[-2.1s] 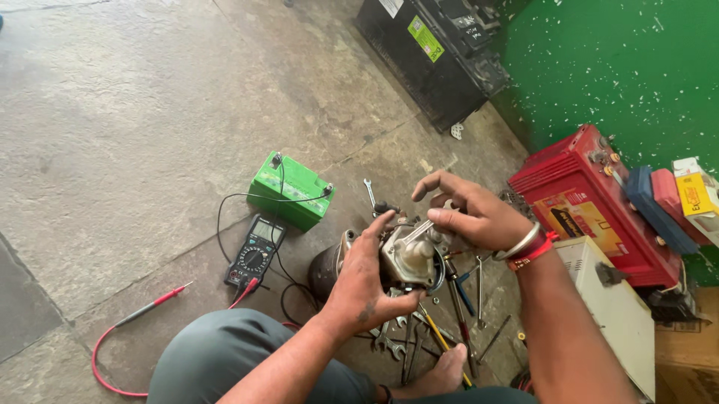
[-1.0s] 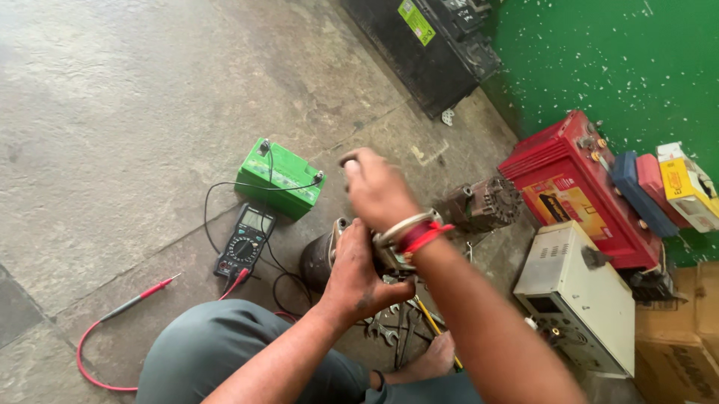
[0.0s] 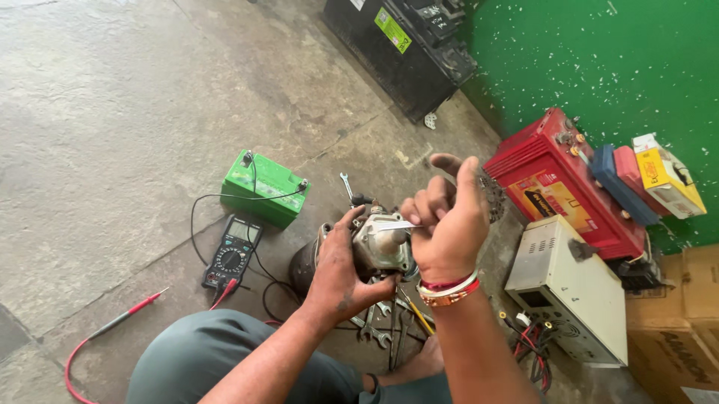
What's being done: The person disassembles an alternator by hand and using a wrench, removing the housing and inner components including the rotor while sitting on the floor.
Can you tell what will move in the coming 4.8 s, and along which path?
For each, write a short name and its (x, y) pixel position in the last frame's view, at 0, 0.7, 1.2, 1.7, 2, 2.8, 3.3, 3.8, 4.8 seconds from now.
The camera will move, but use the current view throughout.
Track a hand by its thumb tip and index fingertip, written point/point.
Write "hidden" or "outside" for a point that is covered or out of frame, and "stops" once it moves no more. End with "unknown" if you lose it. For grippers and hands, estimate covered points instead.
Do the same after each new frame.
small silver combination wrench: (400, 226) (392, 217) (387, 220) (384, 217) (370, 214) (396, 215) (414, 215) (393, 219) (382, 229)
right hand: (477, 165)/(439, 167) (432, 139)/(406, 149) (410, 131)/(385, 150) (385, 133)/(362, 154) (321, 150)/(317, 174) (393, 242)/(373, 238) (476, 166)/(441, 175) (426, 163)/(410, 150) (271, 194)/(270, 190)

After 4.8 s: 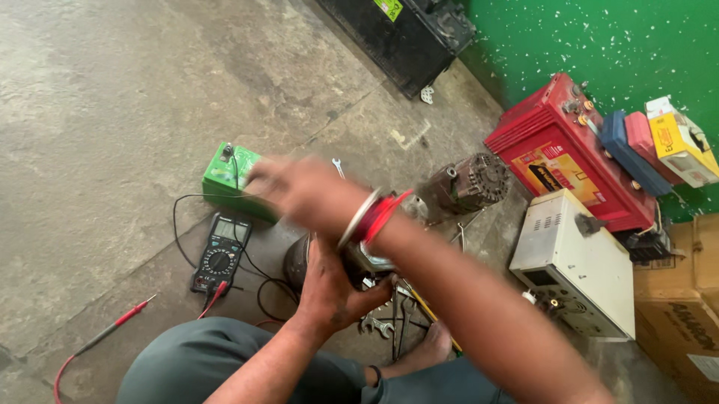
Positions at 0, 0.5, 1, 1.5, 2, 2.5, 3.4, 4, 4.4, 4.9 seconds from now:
starter motor housing with silver cap: (365, 252) (365, 242) (387, 242) (382, 244) (390, 247) (378, 243) stops
small silver combination wrench: (379, 226) (372, 233) (399, 263) (422, 287) (441, 307) stops
left hand: (392, 279)/(340, 205) (390, 275)/(360, 214) (367, 247)/(366, 223) (367, 237)/(366, 224) (384, 235)/(375, 224) (348, 232)/(340, 218) (359, 235)/(338, 231) (355, 242)/(344, 225) (359, 237)/(325, 239) (354, 238)/(339, 223)
right hand: (254, 201)/(254, 195) (417, 219)/(384, 224) (411, 122)/(392, 136) (419, 265)/(413, 235) (379, 287)/(393, 237) (378, 288)/(387, 238) stops

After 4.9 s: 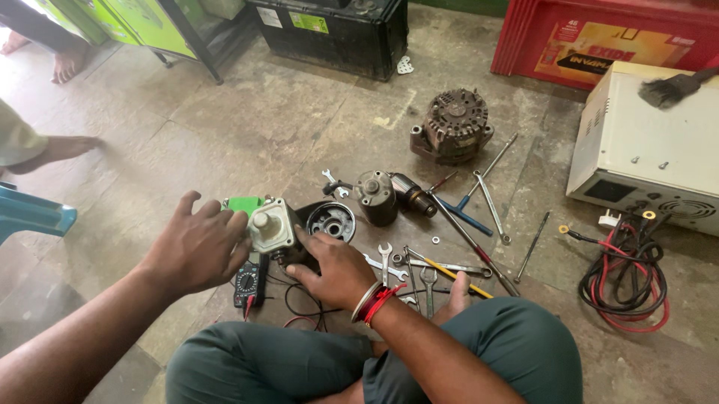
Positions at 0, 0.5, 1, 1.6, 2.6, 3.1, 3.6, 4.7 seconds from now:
small cap bolt: hidden hidden hidden hidden hidden hidden (236, 226) (265, 256)
left hand: (247, 238)/(238, 230) (251, 238)/(237, 235) (237, 246)/(248, 223) (243, 233)/(232, 224) (245, 247)/(239, 233) (251, 226)/(232, 234) (239, 235)/(237, 224) (287, 273)/(303, 259)
right hand: (290, 271)/(299, 228) (289, 272)/(298, 229) (288, 272)/(298, 228) (289, 271)/(298, 228) (289, 270)/(297, 227) (289, 269)/(297, 225) (290, 268)/(298, 225) (304, 268)/(298, 252)

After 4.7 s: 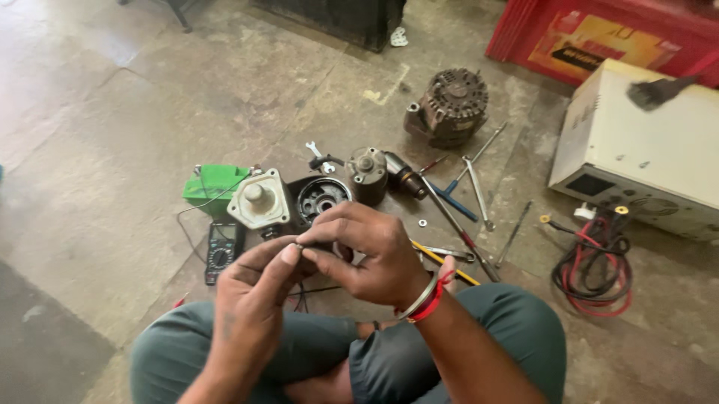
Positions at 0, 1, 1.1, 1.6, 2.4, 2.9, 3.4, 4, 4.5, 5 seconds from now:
starter motor housing with silver cap: (274, 204) (274, 204) (274, 204) (274, 204) (264, 209) (259, 209) (269, 211) (276, 212) stops
small silver combination wrench: (436, 251) (436, 251) (436, 251) (436, 251) (436, 251) (383, 256) (347, 231) (320, 235) (291, 239) (331, 244)
small cap bolt: (299, 246) (689, 172) (675, 173) (639, 166) stops
left hand: (286, 255)/(301, 240) (359, 304)/(358, 288) (362, 307)/(360, 288) (313, 259)/(246, 231) (275, 232)/(215, 180) (272, 235)/(212, 170) (273, 236)/(241, 177) (267, 238)/(243, 181) stops
right hand: (311, 252)/(307, 234) (696, 174)/(701, 173) (684, 180)/(692, 179) (530, 214)/(537, 202) (290, 217)/(291, 203) (359, 240)/(356, 249) (347, 247)/(336, 242) (326, 250)/(302, 262) (306, 254)/(287, 282) (307, 256)/(290, 271)

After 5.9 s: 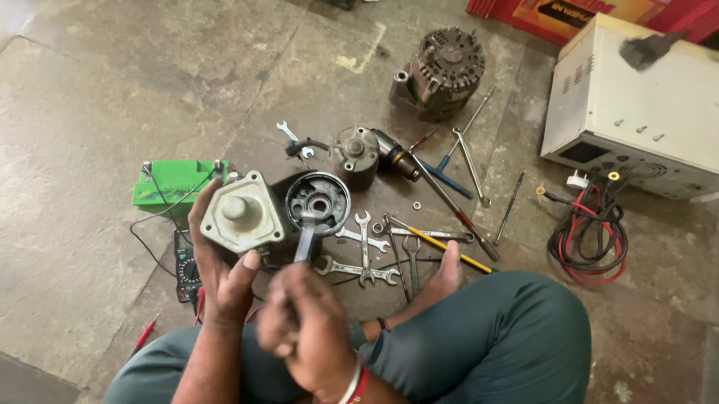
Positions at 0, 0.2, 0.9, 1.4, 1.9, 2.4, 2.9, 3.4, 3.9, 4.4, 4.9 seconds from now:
starter motor housing with silver cap: (261, 215) (261, 216) (257, 214) (252, 217) (245, 223) (246, 219) (246, 218) (252, 217) (254, 218) (258, 224) (251, 222)
small silver combination wrench: (304, 247) (291, 257) (205, 328) (384, 236) (408, 243) (408, 243) (408, 243) (408, 243) (408, 243) (408, 243) hidden
large open-ended wrench: (365, 247) (365, 247) (365, 247) (365, 247) (355, 245) (409, 225) (364, 294) (294, 275) (275, 282) (285, 311) (328, 200)
left hand: (256, 256)/(213, 183) (258, 257)/(215, 184) (254, 255)/(212, 183) (280, 248)/(212, 183) (272, 255)/(206, 184) (274, 252)/(208, 181) (255, 259)/(203, 180) (259, 257)/(210, 184) (258, 258)/(212, 183) (259, 259)/(215, 185) (280, 254)/(212, 187)
right hand: (306, 272)/(289, 299) (300, 271)/(292, 301) (288, 273)/(277, 313) (390, 257)/(400, 256) (350, 262)/(368, 254) (390, 246)/(382, 234) (368, 287)/(350, 274) (305, 288)/(290, 284) (286, 288)/(264, 287) (292, 288)/(272, 284) (327, 221)/(319, 202)

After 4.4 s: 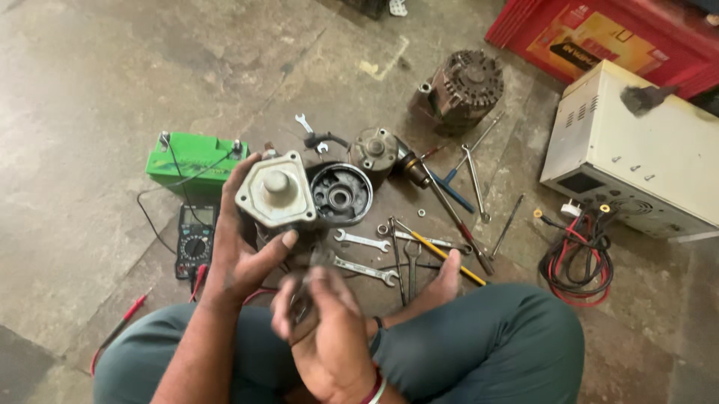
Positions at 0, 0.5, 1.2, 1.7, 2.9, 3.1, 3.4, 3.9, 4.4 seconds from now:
starter motor housing with silver cap: (292, 195) (286, 192) (286, 186) (282, 185) (286, 189) (285, 192) (282, 189) (284, 183) (286, 194)
large open-ended wrench: (309, 286) (354, 182) (342, 149) (301, 151) (316, 165) (354, 154) (346, 141) (323, 145) (284, 232)
left hand: (291, 230)/(252, 150) (312, 228)/(249, 151) (309, 222)/(247, 147) (308, 222)/(244, 147) (309, 221)/(244, 151) (309, 223)/(242, 151) (308, 221)/(239, 149) (309, 218)/(242, 146) (309, 226)/(240, 158)
right hand: (318, 264)/(297, 258) (355, 202)/(346, 183) (351, 188)/(341, 160) (342, 193)/(331, 161) (347, 198)/(339, 166) (351, 181)/(347, 150) (346, 173)/(341, 136) (346, 180)/(346, 148) (330, 271)/(311, 238)

